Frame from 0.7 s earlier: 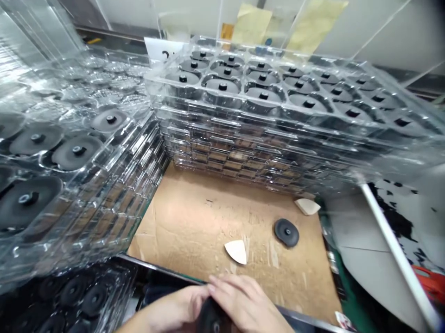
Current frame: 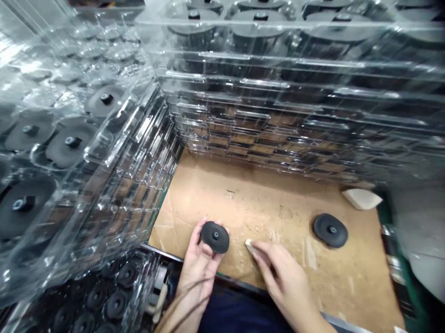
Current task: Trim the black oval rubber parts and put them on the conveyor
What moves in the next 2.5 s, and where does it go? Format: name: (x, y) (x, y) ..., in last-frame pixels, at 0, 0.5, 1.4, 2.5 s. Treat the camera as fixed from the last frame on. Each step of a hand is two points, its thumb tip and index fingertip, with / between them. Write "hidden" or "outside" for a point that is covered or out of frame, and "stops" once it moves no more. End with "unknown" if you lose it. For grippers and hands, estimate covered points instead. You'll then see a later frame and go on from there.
white triangular sanding pad: (250, 246) (230, 250) (237, 230) (231, 245)
left hand: (207, 242)/(205, 221) (219, 244)/(208, 223) (220, 243)/(209, 222) (216, 246)/(209, 221)
right hand: (259, 256)/(251, 247) (234, 242)/(227, 243) (235, 241)/(228, 243) (236, 241)/(225, 237)

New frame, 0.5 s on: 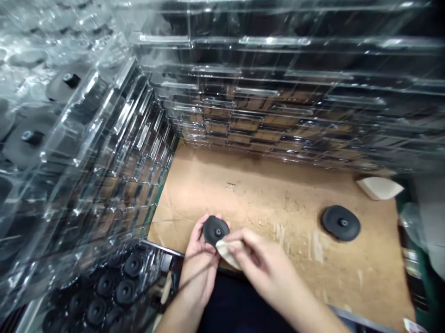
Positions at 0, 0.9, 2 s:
white triangular sanding pad: (228, 253) (236, 231) (229, 248)

